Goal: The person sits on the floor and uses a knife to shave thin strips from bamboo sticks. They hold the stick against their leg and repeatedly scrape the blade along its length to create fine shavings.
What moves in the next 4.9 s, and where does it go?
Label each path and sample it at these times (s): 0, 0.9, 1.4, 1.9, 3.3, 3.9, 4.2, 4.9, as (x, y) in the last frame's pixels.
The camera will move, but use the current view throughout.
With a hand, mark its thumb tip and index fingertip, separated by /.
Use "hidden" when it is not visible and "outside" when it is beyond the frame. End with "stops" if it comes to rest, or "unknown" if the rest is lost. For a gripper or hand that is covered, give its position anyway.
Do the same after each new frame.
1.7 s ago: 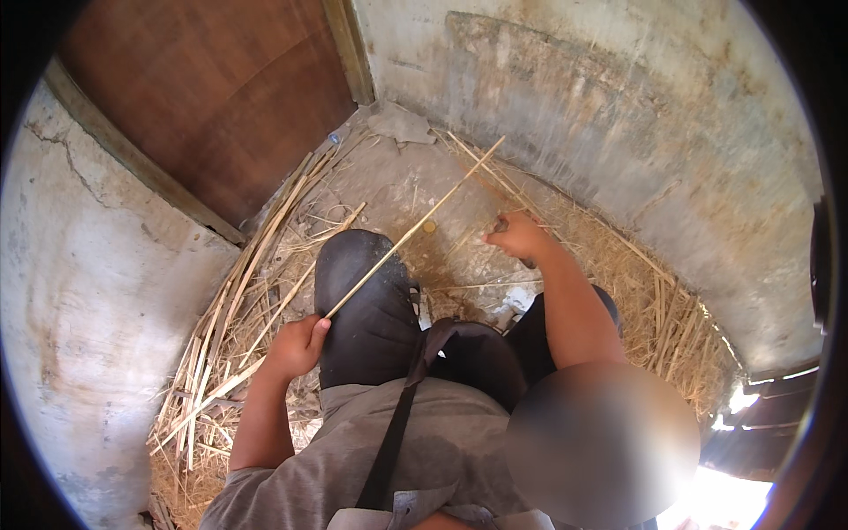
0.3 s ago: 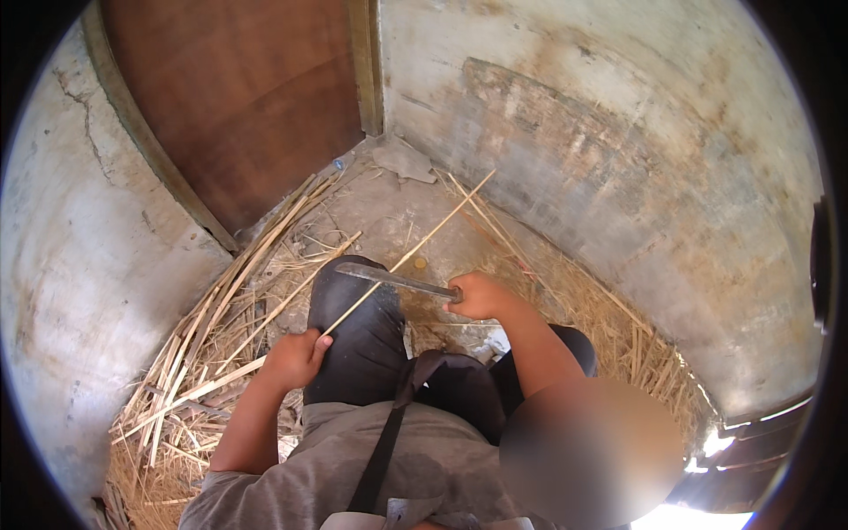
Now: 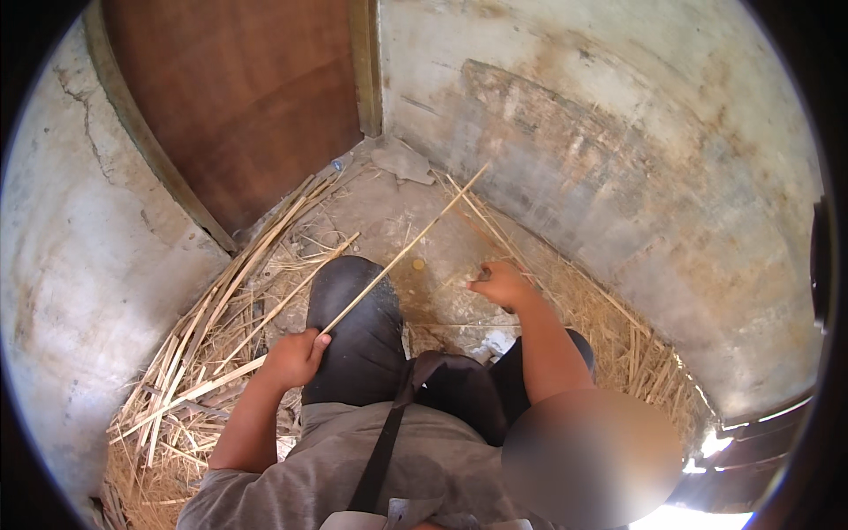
long-bladed knife: (469, 258) (412, 274) (462, 259) (471, 258) (451, 255) (423, 264) (444, 250) (442, 244)
right hand: (470, 287)/(483, 272) (445, 309)/(451, 294) (463, 288)/(476, 273) (468, 284)/(482, 271) (465, 289)/(477, 273) (457, 302)/(465, 285) (464, 292)/(475, 278) (467, 288)/(477, 271)

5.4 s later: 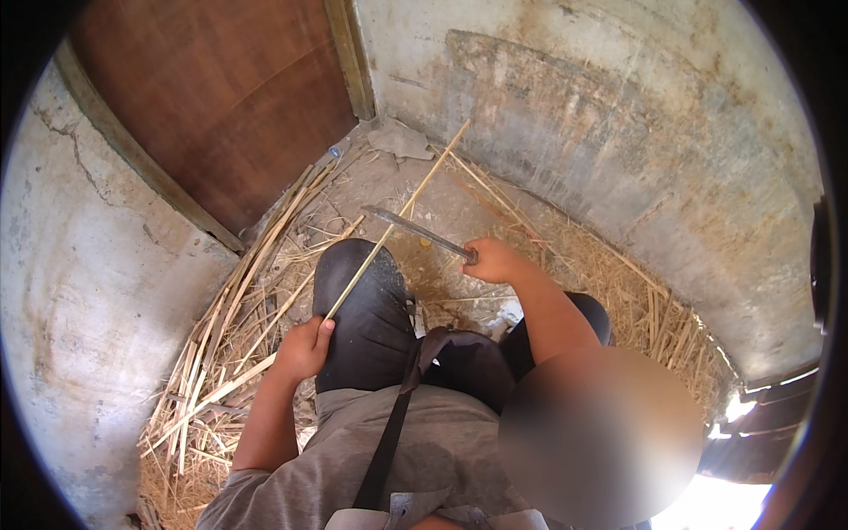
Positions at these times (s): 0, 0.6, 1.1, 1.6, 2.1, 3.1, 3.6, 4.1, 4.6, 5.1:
long-bladed knife: (424, 233) (429, 233) (461, 218) (485, 217) (458, 226) (439, 231) (462, 211) (425, 240) (442, 218) (445, 220)
right hand: (461, 271)/(468, 259) (464, 270)/(473, 257) (476, 255)/(485, 238) (488, 249)/(498, 233) (473, 258)/(484, 239) (463, 268)/(471, 248) (479, 255)/(492, 238) (463, 274)/(469, 257) (462, 267)/(474, 249) (474, 265)/(484, 246)

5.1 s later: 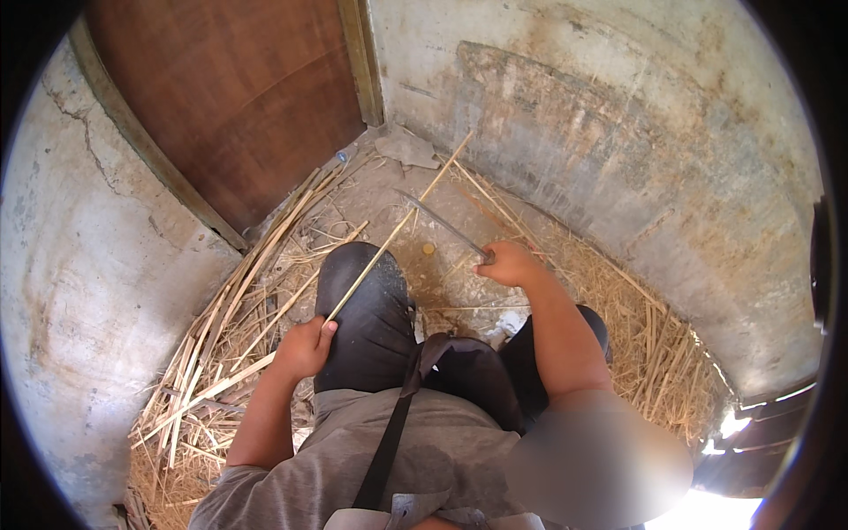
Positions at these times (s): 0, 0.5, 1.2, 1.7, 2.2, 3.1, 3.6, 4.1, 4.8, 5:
long-bladed knife: (449, 228) (434, 241) (439, 236) (431, 240) (429, 241) (429, 241) (433, 250) (445, 256) (486, 206) (415, 231)
thin flat bamboo strip: (396, 229) (396, 229) (395, 227) (394, 227) (394, 227) (393, 228) (393, 229) (409, 239) (374, 222) (383, 231)
right hand: (476, 273)/(486, 255) (467, 279)/(475, 267) (471, 276)/(479, 261) (465, 281)/(473, 267) (463, 281)/(471, 266) (465, 279)/(472, 264) (463, 280)/(469, 264) (476, 289)/(483, 272) (475, 235)/(493, 232) (443, 272)/(458, 260)

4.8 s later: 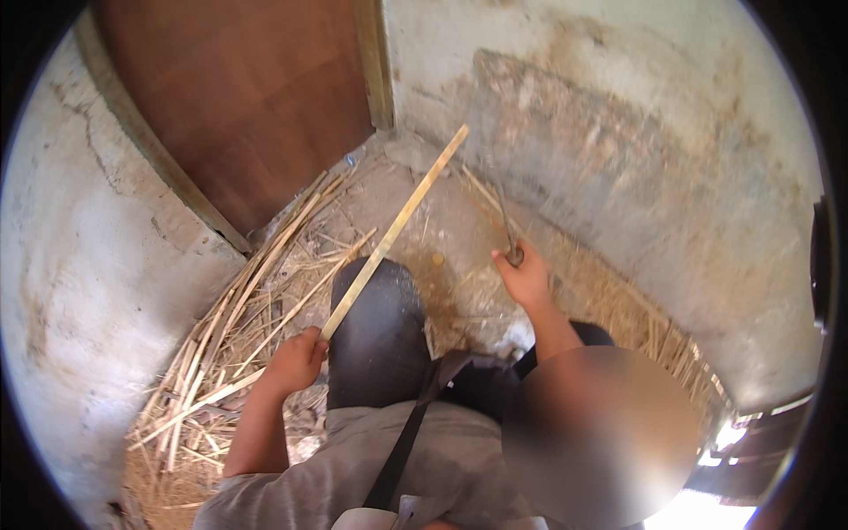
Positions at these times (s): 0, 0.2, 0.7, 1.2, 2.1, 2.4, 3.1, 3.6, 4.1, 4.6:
long-bladed knife: (506, 223) (434, 245) (437, 244) (514, 242) (506, 262) (538, 243) (643, 404) (628, 469) (611, 497) (607, 499)
thin flat bamboo strip: (392, 235) (402, 244) (421, 265) (410, 278) hidden hidden hidden hidden hidden hidden
left hand: (325, 344)/(320, 341) (336, 341)/(325, 344) (345, 347)/(331, 359) (338, 357)/(325, 367) (232, 359)/(212, 346) (288, 381)/(280, 374) (285, 380)/(286, 390) (286, 355)/(287, 365) (291, 365)/(291, 374) (296, 361)/(297, 370)
right hand: (495, 252)/(512, 248) (461, 288)/(475, 275) (467, 289)/(475, 278) (507, 260)/(521, 247) (490, 269)/(507, 263) (519, 250)/(532, 245) (623, 431)/(629, 428) (614, 483)/(611, 484) (599, 518)/(604, 512) (591, 515)/(598, 511)

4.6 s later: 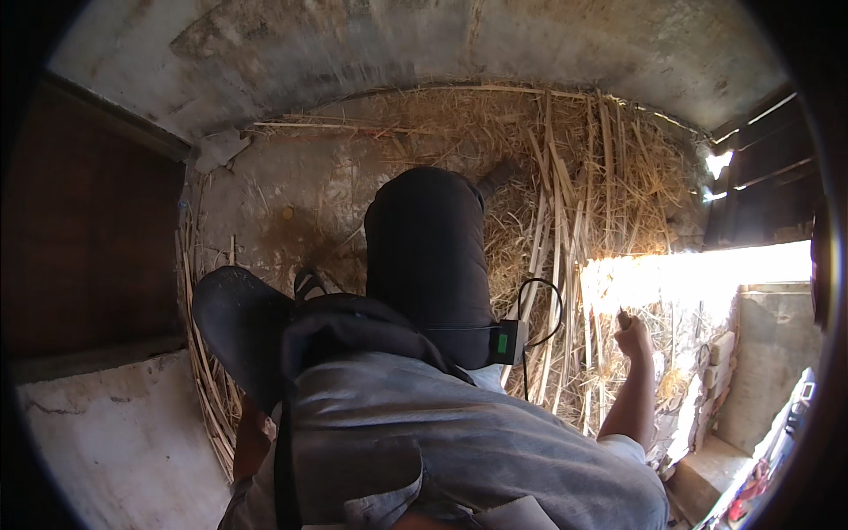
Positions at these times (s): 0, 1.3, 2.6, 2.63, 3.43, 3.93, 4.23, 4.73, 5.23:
long-bladed knife: (621, 307) (638, 269) (304, 125) (306, 139) (253, 208) (263, 190) (243, 205) (243, 205) (237, 222)
long bamboo strip: hidden hidden (246, 297) (245, 287) (256, 217) (280, 193) (263, 197) (256, 193) (254, 206)
left hand: (261, 389)/(269, 394) (205, 330)/(209, 326) (228, 367)/(223, 371) (230, 367)/(227, 374) (219, 347)/(221, 366) (226, 331)/(227, 349) (225, 346)/(224, 364) (224, 354)/(225, 373) (232, 363)/(235, 379)
right hand: (616, 334)/(621, 324) (654, 310)/(658, 303) (403, 163)/(383, 122) (378, 171)/(361, 134) (302, 208)/(307, 183) (324, 194)/(320, 174) (301, 189)/(297, 175) (304, 192)/(301, 178) (296, 201)/(298, 184)

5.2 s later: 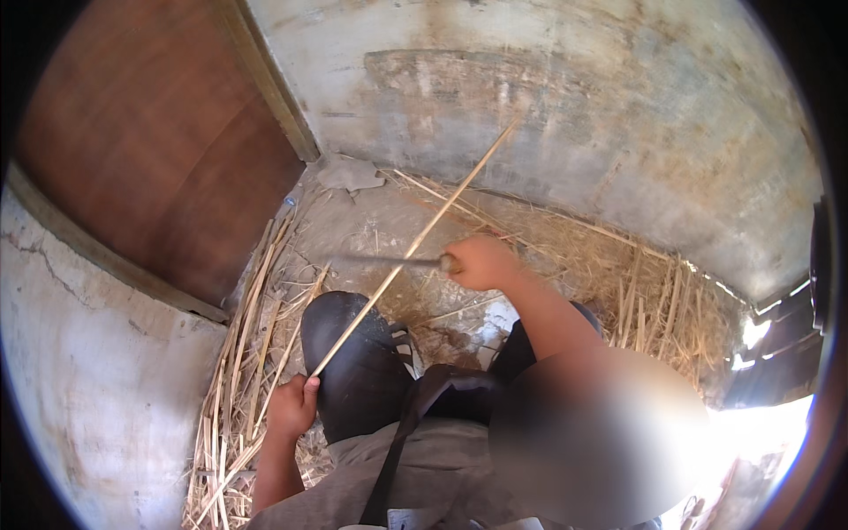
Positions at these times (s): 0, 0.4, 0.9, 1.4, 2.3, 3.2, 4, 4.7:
long-bladed knife: (391, 261) (384, 287) (408, 258) (422, 252) (423, 235) (383, 301) (451, 230) (453, 243)
long bamboo strip: (408, 254) (408, 272) (405, 258) (408, 259) (406, 277) (411, 275) (400, 272) (396, 271)
right hand: (456, 272)/(461, 258) (447, 294)/(451, 279) (455, 283)/(459, 267) (456, 284)/(459, 268) (469, 270)/(468, 258) (455, 286)/(455, 273) (468, 265)/(475, 253) (464, 271)/(470, 257)

